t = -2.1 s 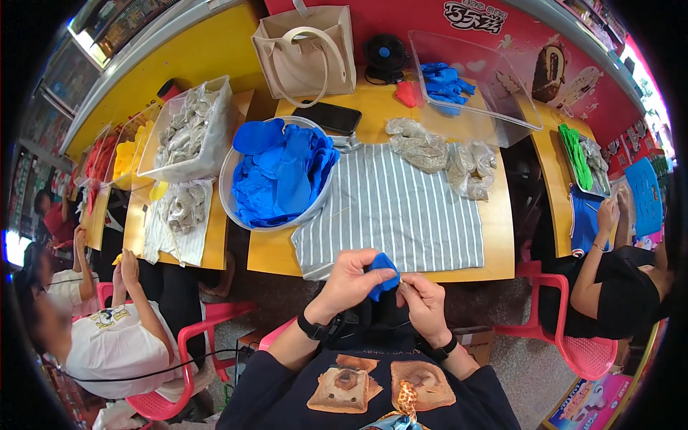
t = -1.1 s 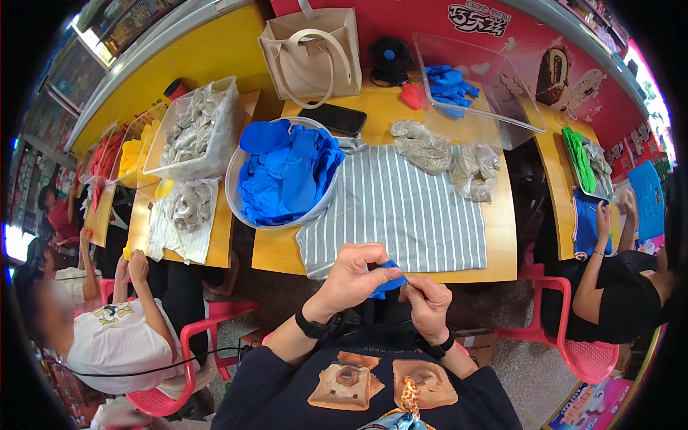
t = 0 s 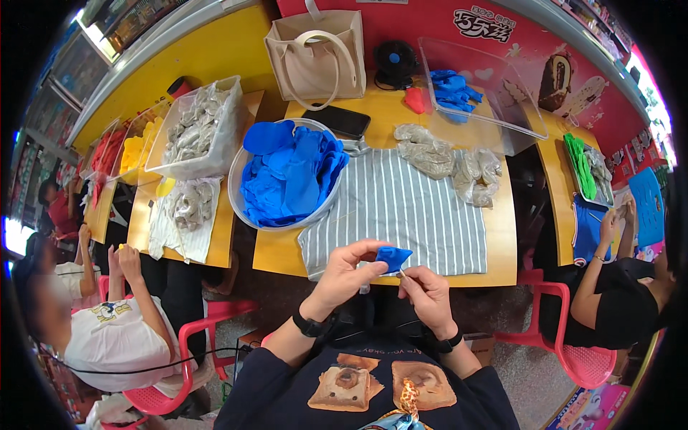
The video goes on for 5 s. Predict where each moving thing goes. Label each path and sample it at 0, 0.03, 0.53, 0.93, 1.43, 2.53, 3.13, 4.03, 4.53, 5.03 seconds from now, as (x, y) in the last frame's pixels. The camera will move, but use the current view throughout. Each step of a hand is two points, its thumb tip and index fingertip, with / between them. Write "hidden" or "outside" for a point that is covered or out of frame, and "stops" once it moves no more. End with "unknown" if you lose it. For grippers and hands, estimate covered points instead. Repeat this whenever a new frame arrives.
small blue fabric pouch: (392, 259) (391, 259) (390, 268) (386, 262) (384, 257) (381, 257) (382, 269) (375, 244) stops
thin wooden stick: (404, 276) (404, 275) (403, 276) (401, 273) (401, 272) (439, 227) stops
clear plastic packet of grey-brown filling: (432, 164) (432, 164) (432, 164) (432, 164) (432, 164) (432, 164) (432, 164) (429, 163) (435, 181) (401, 273)
left hand: (376, 251)/(388, 250) (379, 254)/(388, 253) (392, 264)/(378, 276) (383, 257)/(378, 269) (385, 251)/(389, 248) (368, 244)/(376, 244) (369, 241)/(372, 240) (226, 411)/(235, 401) outside/(270, 421) (399, 270)/(400, 251)
right hand: (405, 281)/(400, 281) (404, 281)/(400, 280) (405, 281)/(401, 279) (404, 278)/(401, 277) (402, 277)/(397, 275) (401, 252)/(403, 241) (396, 269)/(404, 256) (440, 178)/(440, 165) (452, 179)/(449, 179) (415, 272)/(411, 261)

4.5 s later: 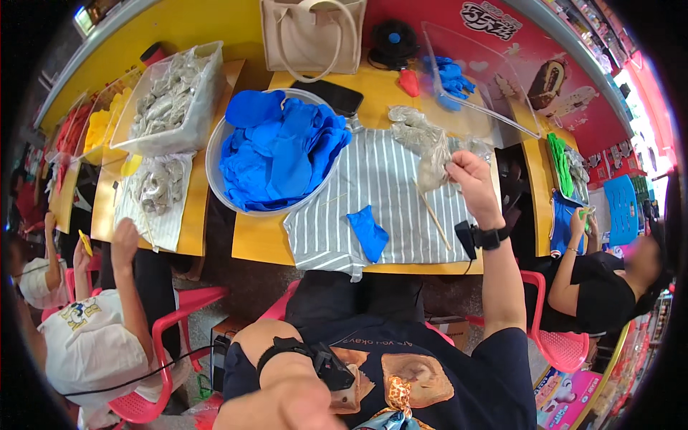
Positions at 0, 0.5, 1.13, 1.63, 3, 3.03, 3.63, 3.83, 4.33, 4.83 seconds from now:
clear plastic packet of grey-brown filling: (433, 168) (401, 262) (403, 282) (393, 281) (397, 287) (398, 289) (394, 284) (396, 294) (402, 281) (408, 284)
left hand: outside (393, 258)/(393, 238) (383, 271)/(389, 267) (383, 269)/(387, 270) (375, 276)/(386, 258) (375, 282)/(388, 261) (371, 276)/(381, 263) (369, 281)/(380, 274) (374, 273)/(389, 263) (378, 277)/(379, 275)
right hand: (447, 167)/(444, 167) (410, 260)/(406, 249) (411, 278)/(410, 265) (408, 284)/(407, 272) (409, 289)/(413, 267) (412, 291)/(418, 268) (392, 289)/(387, 272) (411, 298)/(405, 285) (424, 284)/(424, 292) (422, 283)/(423, 291)

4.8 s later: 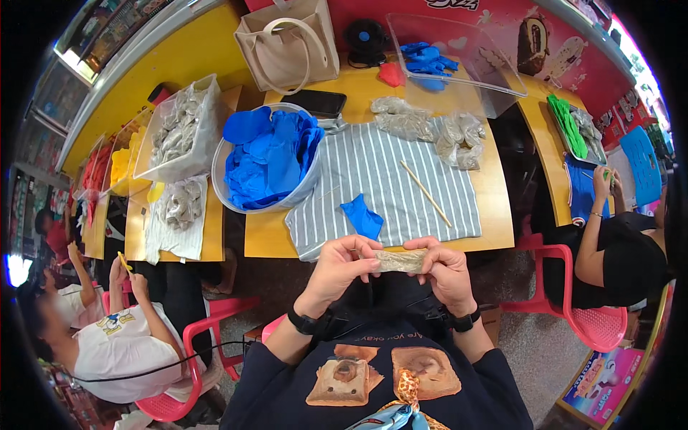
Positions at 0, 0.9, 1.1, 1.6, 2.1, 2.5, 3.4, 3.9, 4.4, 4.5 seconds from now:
small blue fabric pouch: (362, 217) (364, 209) (371, 230) (375, 231) (379, 233) (383, 237) (386, 239) (387, 238) (389, 237) (394, 234)
left hand: (374, 260)/(374, 258) (377, 212)/(361, 220) (370, 214)/(357, 221) (377, 234)/(379, 239) (383, 238)/(383, 239) (379, 241)/(380, 243) (380, 239)/(382, 242) (389, 249)/(387, 250) (385, 244)/(387, 244) (387, 244)/(389, 244)
right hand: (424, 264)/(424, 271) (412, 239)/(401, 236) (410, 239)/(400, 237) (395, 242)/(386, 237) (401, 242)/(394, 240) (396, 248)/(390, 244) (394, 256)/(395, 252) (399, 249)/(402, 240) stops

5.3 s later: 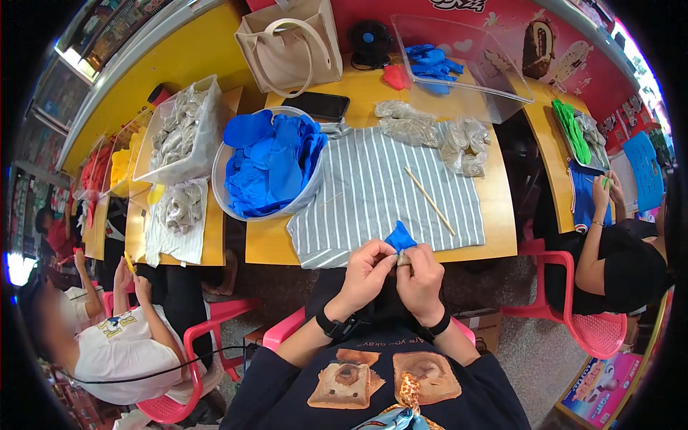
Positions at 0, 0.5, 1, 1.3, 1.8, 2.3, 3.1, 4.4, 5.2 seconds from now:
small blue fabric pouch: (400, 239) (393, 231) (393, 234) (393, 242) (394, 237) (392, 241) (382, 237) (382, 267) (387, 268)
clear plastic packet of grey-brown filling: (403, 260) (397, 260) (396, 265) (397, 270) (398, 278) (399, 274) (399, 267) (406, 260) (410, 257)
left hand: (394, 258)/(393, 259) (389, 251)/(389, 252) (392, 257)/(389, 258) (395, 262)/(393, 262) (384, 247)/(385, 247) (385, 261)/(390, 259) (385, 249)/(386, 241) (391, 259)/(395, 262) (391, 261)/(395, 260)
right hand: (405, 259)/(406, 257) (403, 252)/(399, 246) (401, 251)/(402, 250) (403, 249)/(401, 246) (400, 249)/(399, 245) (403, 248)/(405, 243) (392, 280)/(397, 247) (395, 263)/(399, 244) (397, 262)/(402, 241)

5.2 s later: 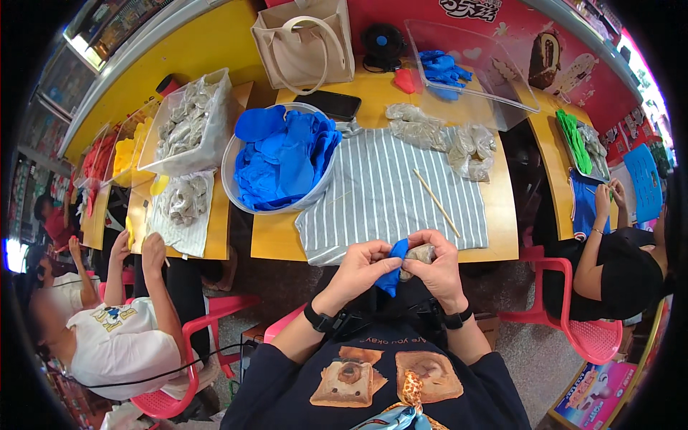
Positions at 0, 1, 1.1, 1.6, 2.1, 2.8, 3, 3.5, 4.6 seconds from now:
small blue fabric pouch: (393, 267) (388, 241) (389, 239) (390, 237) (389, 232) (387, 240) (389, 238) (394, 232) (386, 233)
clear plastic packet of grey-brown filling: (417, 257) (410, 251) (408, 252) (406, 253) (408, 247) (400, 241) (382, 237) (372, 241) (370, 239)
left hand: (398, 260)/(402, 259) (388, 255)/(388, 247) (387, 254)/(386, 245) (383, 252)/(382, 251) (385, 250)/(385, 251) (383, 246)/(386, 246) (390, 246)/(386, 229) (384, 244)/(380, 232) (384, 242)/(380, 227)
right hand: (404, 261)/(410, 241) (402, 248)/(408, 238) (402, 249)/(408, 239) (397, 252)/(402, 239) (400, 252)/(410, 223) (399, 257)/(403, 213) (396, 254)/(392, 215) (400, 244)/(402, 233) (396, 243)/(396, 239)

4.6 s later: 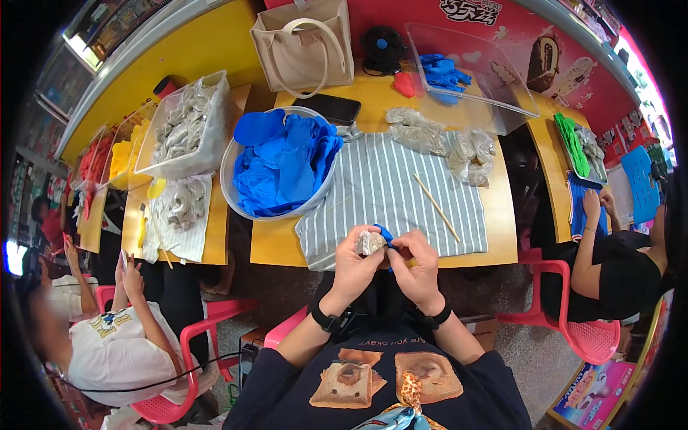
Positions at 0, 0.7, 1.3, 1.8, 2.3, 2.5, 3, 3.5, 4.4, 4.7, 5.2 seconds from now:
small blue fabric pouch: (386, 239) (387, 240) (385, 235) (385, 243) (389, 251) (393, 255) (392, 264) (395, 252) (390, 249) (390, 245) (386, 237)
clear plastic packet of grey-brown filling: (370, 244) (378, 256) (375, 252) (359, 243) (365, 245) (368, 244) (370, 249) (373, 248) (373, 252) (373, 252) (381, 254)
left hand: (384, 247)/(381, 232) (381, 260)/(384, 251) (375, 253)/(375, 243) (378, 242)/(371, 232) (382, 251)/(379, 227) (387, 251)/(386, 231) (391, 271)/(395, 250) (385, 256)/(386, 237) (382, 255)/(382, 249) stops
right hand: (397, 249)/(396, 244) (395, 246)/(393, 246) (396, 246)/(392, 242) (405, 237)/(407, 223) (394, 246)/(394, 233) (395, 242)/(394, 239) (389, 253)/(389, 250) (397, 239)/(398, 231) (394, 250)/(401, 235) (396, 250)/(399, 236) (400, 245)/(402, 239)

